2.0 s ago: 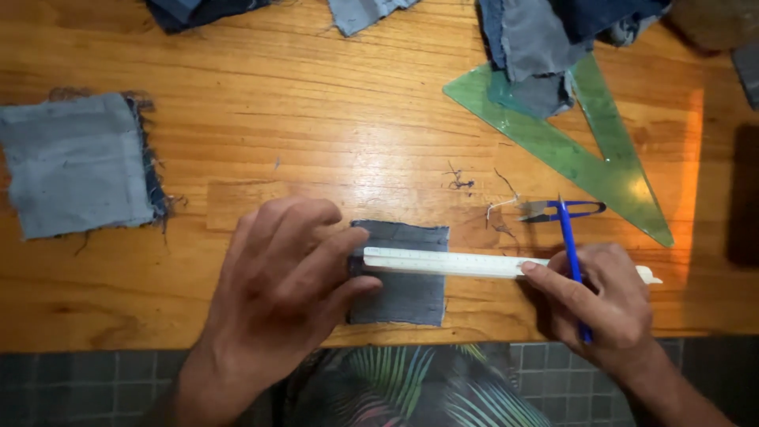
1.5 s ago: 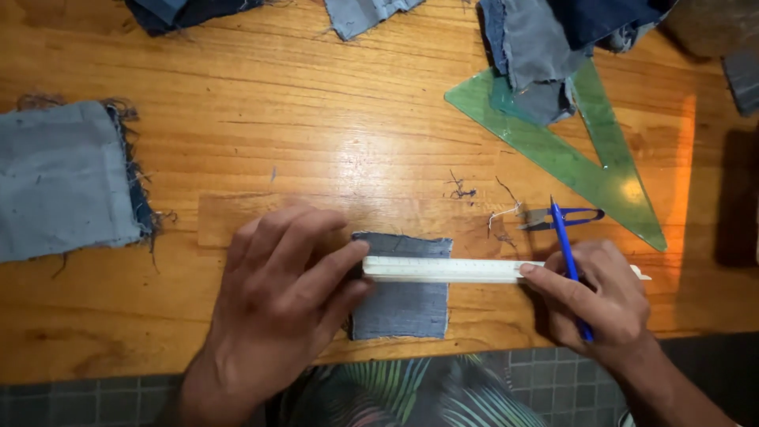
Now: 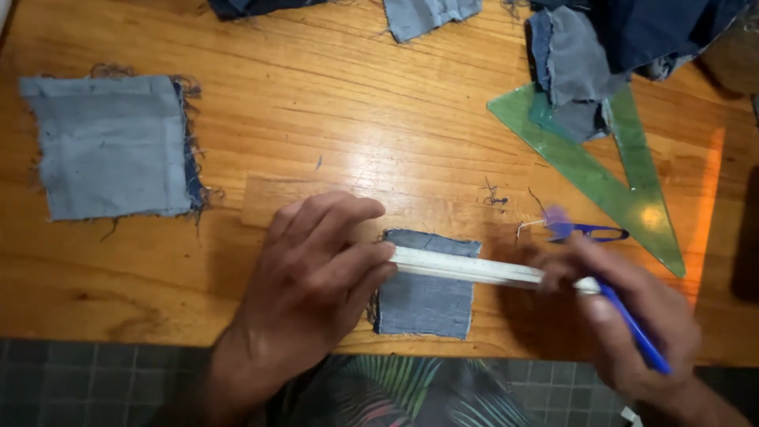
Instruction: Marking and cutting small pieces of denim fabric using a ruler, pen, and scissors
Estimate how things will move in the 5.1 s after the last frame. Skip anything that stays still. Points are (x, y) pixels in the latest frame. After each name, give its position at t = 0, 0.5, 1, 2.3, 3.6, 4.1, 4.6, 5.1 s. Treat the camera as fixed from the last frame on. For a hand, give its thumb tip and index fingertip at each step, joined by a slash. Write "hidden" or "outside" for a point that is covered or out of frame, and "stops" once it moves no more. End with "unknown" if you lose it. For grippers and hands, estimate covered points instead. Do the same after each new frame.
white triangular scale ruler: (522, 276) (516, 275) (511, 270) (526, 268) (592, 255) (583, 244) (578, 245) (550, 300)
blue pen: (617, 302) (496, 249) (490, 258) (559, 265) (656, 291) (653, 283) (650, 286) (610, 318)
small blue denim square: (427, 285) (427, 285) (427, 285) (427, 285) (416, 265) (359, 252) (419, 269) (420, 274)
left hand: (394, 261)/(387, 257) (391, 259)/(383, 256) (395, 257)/(386, 251) (396, 254)/(394, 246) (406, 320)/(348, 303) (402, 341)/(370, 297) (403, 324)/(382, 280) (400, 313)/(415, 259)
right hand: (588, 303)/(578, 255) (434, 251)/(428, 253) (427, 251)/(427, 251) (496, 255)/(499, 259) (611, 271)/(617, 258) (613, 262)/(619, 255) (608, 267)/(612, 256) (564, 314)/(557, 291)

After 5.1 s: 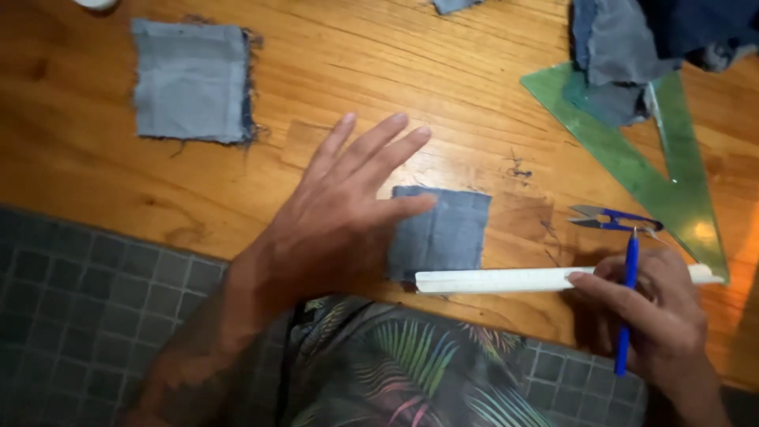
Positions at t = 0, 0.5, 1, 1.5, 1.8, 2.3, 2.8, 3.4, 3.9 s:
white triangular scale ruler: (567, 279) (525, 282) (525, 281) (530, 281) (531, 282) (531, 280) (536, 296) (521, 254) (535, 249)
blue pen: (627, 302) (587, 307) (591, 312) (592, 288) (572, 295) (559, 291) (623, 323) (594, 304) (598, 296)
left hand: (412, 261)/(432, 209) (394, 289)/(381, 267) (394, 276)/(386, 270) (401, 275)/(398, 266) (402, 276)/(398, 266) (402, 275)/(400, 265) (413, 296)/(406, 253) (418, 233)/(415, 206) (410, 192)/(420, 184)
right hand: (580, 294)/(575, 271) (547, 300)/(540, 277) (553, 305)/(545, 275) (526, 286)/(533, 282) (509, 290)/(508, 285) (495, 282)/(502, 279) (576, 316)/(580, 298) (552, 283)/(563, 285) (547, 282)/(552, 253)

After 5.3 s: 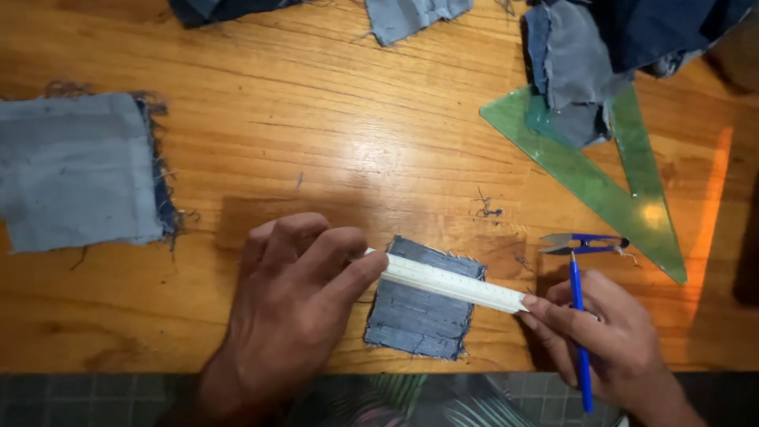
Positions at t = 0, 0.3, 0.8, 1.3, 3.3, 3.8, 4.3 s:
white triangular scale ruler: (500, 298) (499, 297) (506, 299) (506, 298) (351, 139) (392, 103) (456, 48)
blue pen: (581, 332) (579, 333) (626, 338) (524, 287) (676, 172) stops
left hand: (368, 273)/(380, 259) (369, 266)/(381, 258) (372, 266)/(387, 255) (380, 271)/(390, 255) (176, 161)/(195, 165) unknown
right hand: (525, 318)/(526, 302) (523, 316)/(525, 300) (593, 318)/(570, 264) (485, 284)/(463, 271) unknown

